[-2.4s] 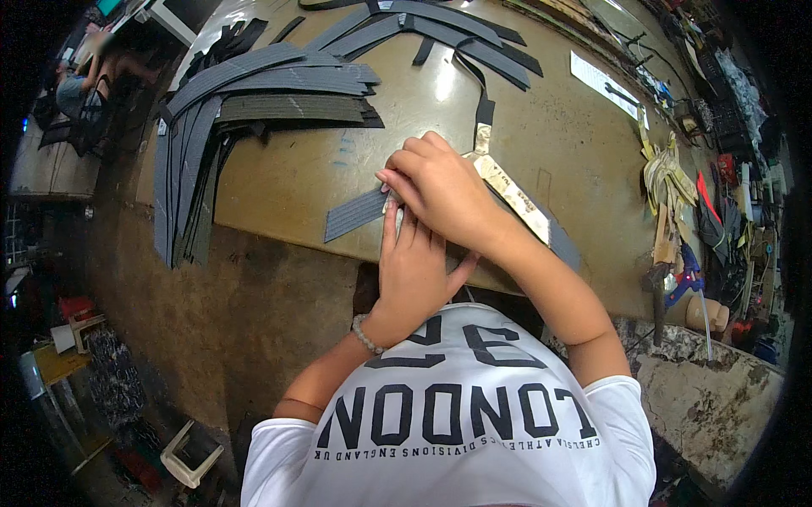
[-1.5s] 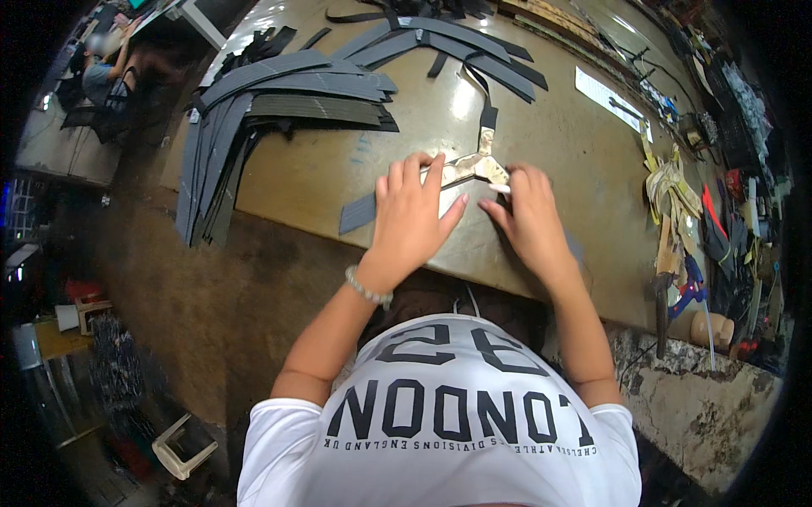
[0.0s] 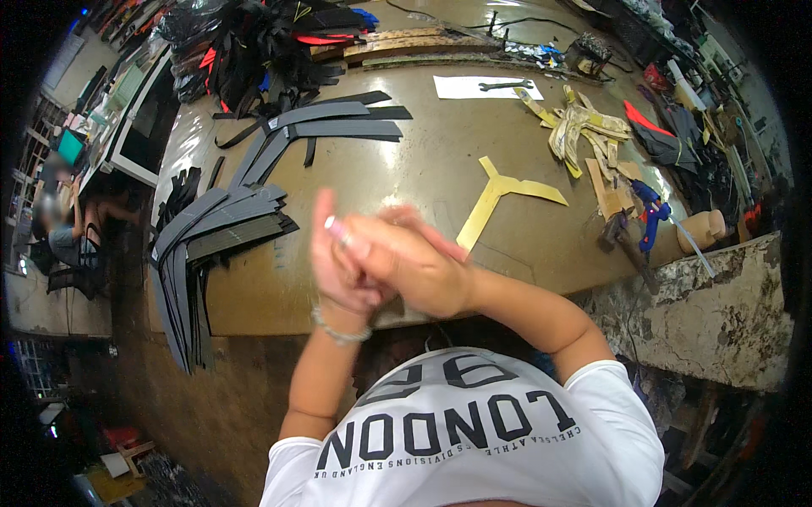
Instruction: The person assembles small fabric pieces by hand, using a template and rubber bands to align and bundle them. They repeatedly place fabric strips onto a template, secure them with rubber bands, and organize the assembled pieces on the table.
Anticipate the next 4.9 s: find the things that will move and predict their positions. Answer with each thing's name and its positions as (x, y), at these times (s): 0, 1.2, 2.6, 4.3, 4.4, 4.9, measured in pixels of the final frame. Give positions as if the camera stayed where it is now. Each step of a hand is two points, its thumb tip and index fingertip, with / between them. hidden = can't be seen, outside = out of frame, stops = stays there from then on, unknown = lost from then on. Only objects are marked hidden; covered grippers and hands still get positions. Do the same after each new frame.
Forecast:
white marking crayon: (334, 226) (391, 192) (396, 194) (389, 195) stops
left hand: (318, 198)/(403, 197) (391, 203)/(386, 186) (394, 206)/(394, 190) (385, 195)/(394, 187) stops
right hand: (345, 245)/(337, 276) (398, 197)/(397, 193) (397, 201)/(404, 206) (398, 196)/(403, 189) (394, 199)/(394, 195) (399, 190)/(394, 191)

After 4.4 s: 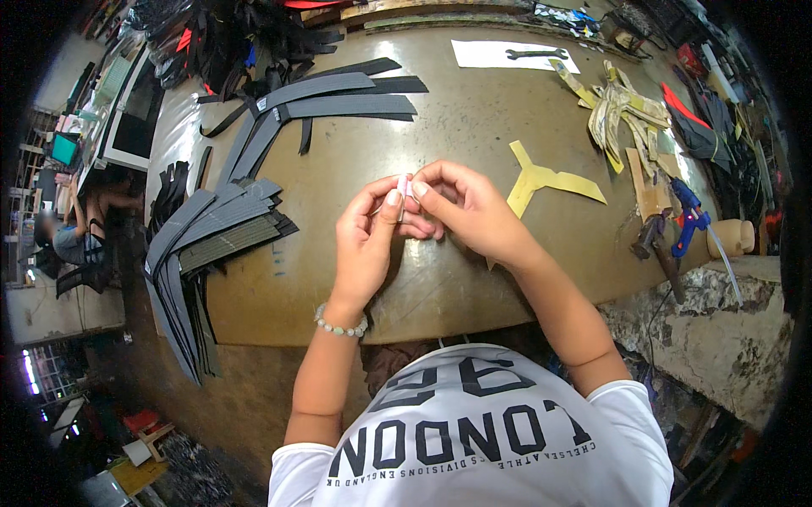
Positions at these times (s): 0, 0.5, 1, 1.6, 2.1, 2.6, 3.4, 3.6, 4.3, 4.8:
white marking crayon: (402, 193) (403, 199) (399, 199) (375, 185) (373, 201) (368, 204) (342, 208) hidden hidden hidden
pink wrapper strip: hidden hidden (408, 189) (398, 187) (405, 185) (409, 187) (389, 184) (391, 186) (393, 178) (388, 185)
left hand: (396, 193)/(407, 178) (395, 196)/(410, 180) (396, 191)/(403, 179) (370, 175)/(385, 180) (358, 175)/(373, 183) (349, 168)/(365, 183) (301, 174)/(332, 193) (287, 179)/(319, 198) (309, 171)/(320, 188) (281, 176)/(310, 200)
right hand: (408, 200)/(408, 191) (415, 187)/(409, 186) (419, 186)/(418, 187) (411, 193)/(414, 189) (427, 194)/(429, 189) (443, 196)/(447, 191) (454, 186)/(458, 186) (454, 187)/(457, 184) (463, 177)/(466, 175) (468, 180)/(471, 180)

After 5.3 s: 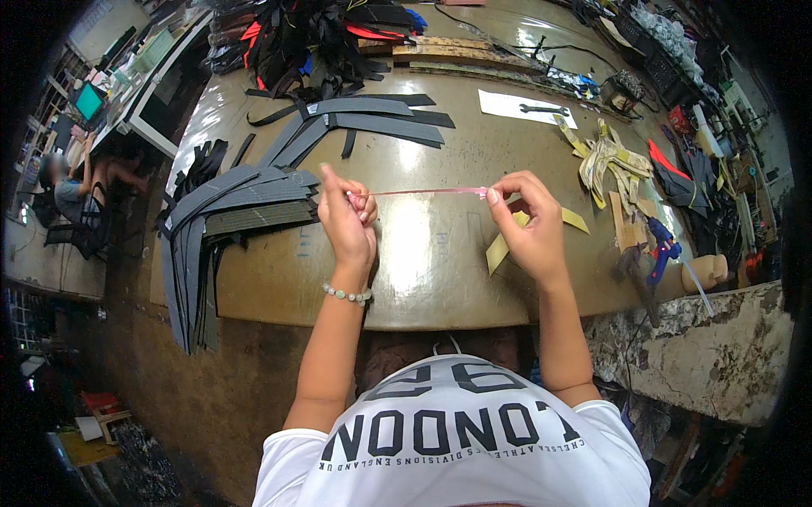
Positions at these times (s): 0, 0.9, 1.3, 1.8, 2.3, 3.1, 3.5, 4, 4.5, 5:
yellow Y-shaped template: (525, 212) (525, 212) (525, 212) (525, 212) (525, 212) (525, 212) (525, 212) (525, 212) (529, 193) (520, 235)
white marking crayon: (351, 200) (354, 198) (355, 197) (364, 206) (374, 216) (392, 211) (401, 209) (523, 263) (558, 218) (519, 260)
pink wrapper strip: (425, 191) (438, 187) (435, 189) (440, 196) (453, 201) (544, 380) hidden hidden hidden hidden
gray Y-shaped strap with black tail: (311, 109) (311, 109) (311, 109) (311, 109) (311, 109) (311, 109) (311, 109) (311, 109) (312, 112) (301, 3)
left hand: (321, 167)/(348, 195) (346, 160)/(360, 198) (335, 163)/(355, 195) (352, 162)/(363, 200) (357, 165)/(414, 184) (392, 176)/(406, 217) (397, 180)/(413, 210) (507, 259)/(521, 233) (308, 125)/(294, 110) (292, 17)/(289, 4)
right hand: (492, 193)/(493, 195) (505, 187)/(506, 189) (514, 191)/(514, 193) (513, 198)/(513, 201) (531, 200)/(530, 200) (540, 362)/(533, 362) (565, 321)/(568, 323) (520, 277)/(519, 270) (554, 224)/(565, 225) (539, 256)/(551, 246)

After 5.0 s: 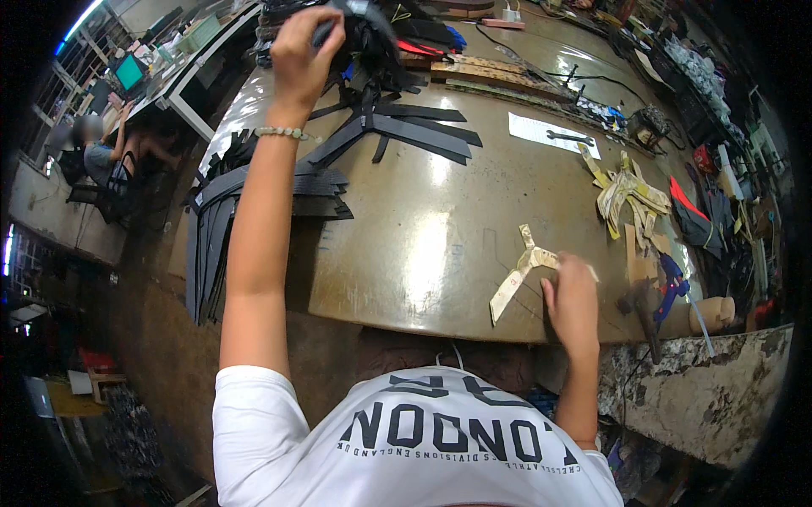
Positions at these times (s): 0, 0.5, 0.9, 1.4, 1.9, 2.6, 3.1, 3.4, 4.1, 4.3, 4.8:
yellow Y-shaped template: (533, 256) (452, 314) (450, 291) (445, 223) (449, 237) (445, 237) (443, 237) (442, 238) (448, 238) stops
white marking crayon: (529, 280) (475, 320) (476, 281) (471, 219) (477, 255) (534, 233) (524, 280) (511, 283) (480, 211) (450, 203) (461, 201)
gray Y-shaped strap with black tail: (349, 13) (446, 218) (447, 229) stops
left hand: (339, 25)/(337, 11) (419, 244)/(423, 220) (441, 304)/(438, 274) (427, 253)/(427, 228) (419, 268)/(426, 244) (454, 255)/(449, 226) (493, 276)/(453, 225) (494, 281)/(454, 227) stops
right hand: (548, 278)/(561, 270) (476, 328)/(481, 319) (475, 307)/(481, 297) (467, 239)/(476, 228) (472, 264)/(474, 250) (529, 227)/(521, 252) (522, 281)/(523, 271) (515, 287)/(517, 281) (482, 218)/(480, 207) (458, 203)/(453, 197) (475, 208)/(465, 197)

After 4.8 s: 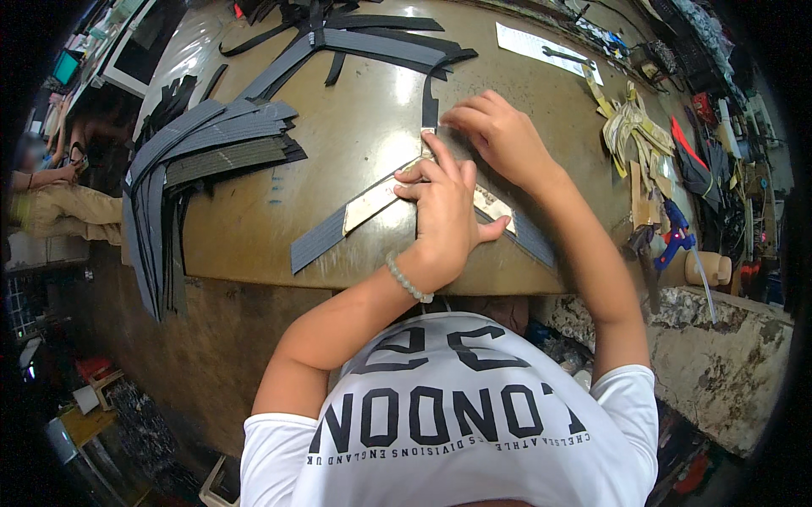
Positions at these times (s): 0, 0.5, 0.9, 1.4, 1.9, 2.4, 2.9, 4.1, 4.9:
yellow Y-shaped template: (430, 169) (431, 168) (431, 170) (416, 172) (428, 167) (427, 168) (479, 155) (530, 141) (530, 141)
white marking crayon: (441, 124) (441, 124) (426, 135) (403, 131) (436, 153) (466, 175) (519, 184) (451, 191) (466, 202)
left hand: (490, 219)/(440, 159) (493, 219)/(440, 159) (493, 229)/(442, 165) (441, 257)/(396, 209) (445, 270)/(417, 215) (431, 249)/(399, 203) (401, 195)/(387, 176) (422, 198)/(432, 173) (441, 203)/(445, 187)
right hand: (460, 133)/(447, 120) (454, 125)/(447, 118) (433, 136)/(440, 131) (407, 141)/(403, 128) (365, 224)/(363, 210) (453, 182)/(470, 168) (508, 192)/(524, 189) (469, 210)/(472, 187) (468, 214)/(464, 196)

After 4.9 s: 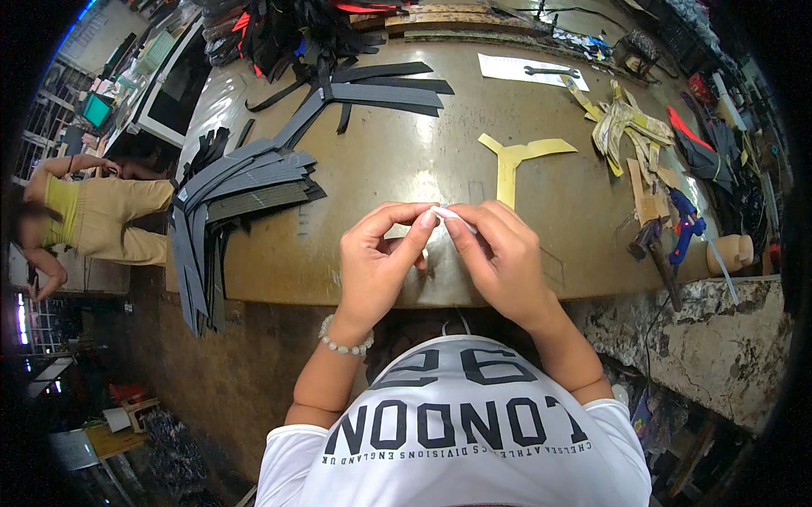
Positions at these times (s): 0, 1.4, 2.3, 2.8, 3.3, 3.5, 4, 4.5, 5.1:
yellow Y-shaped template: (510, 156) (510, 156) (510, 156) (512, 182) (443, 276) (436, 282) (456, 245) (455, 245) (452, 238)
white marking crayon: (450, 217) (445, 215) (492, 187) (546, 173) (482, 281) (471, 295) (497, 263) (497, 264) (519, 254)
gray Y-shaped strap with black tail: (326, 93) (326, 93) (326, 93) (326, 94) (414, 127) (420, 214) stops
left hand: (429, 220)/(433, 207) (436, 214)/(437, 213) (384, 204)/(382, 212) (316, 112)/(311, 83) (387, 167)/(399, 134) (391, 225)/(394, 205) (368, 231)/(385, 245) (358, 241)/(373, 262) (437, 251)/(435, 251)
right hand: (451, 227)/(448, 212) (450, 228)/(447, 216) (493, 194)/(489, 202) (544, 192)/(543, 174) (478, 291)/(481, 273) (470, 299)/(474, 283) (482, 272)/(492, 258) (483, 272)/(494, 262) (456, 279)/(494, 267)

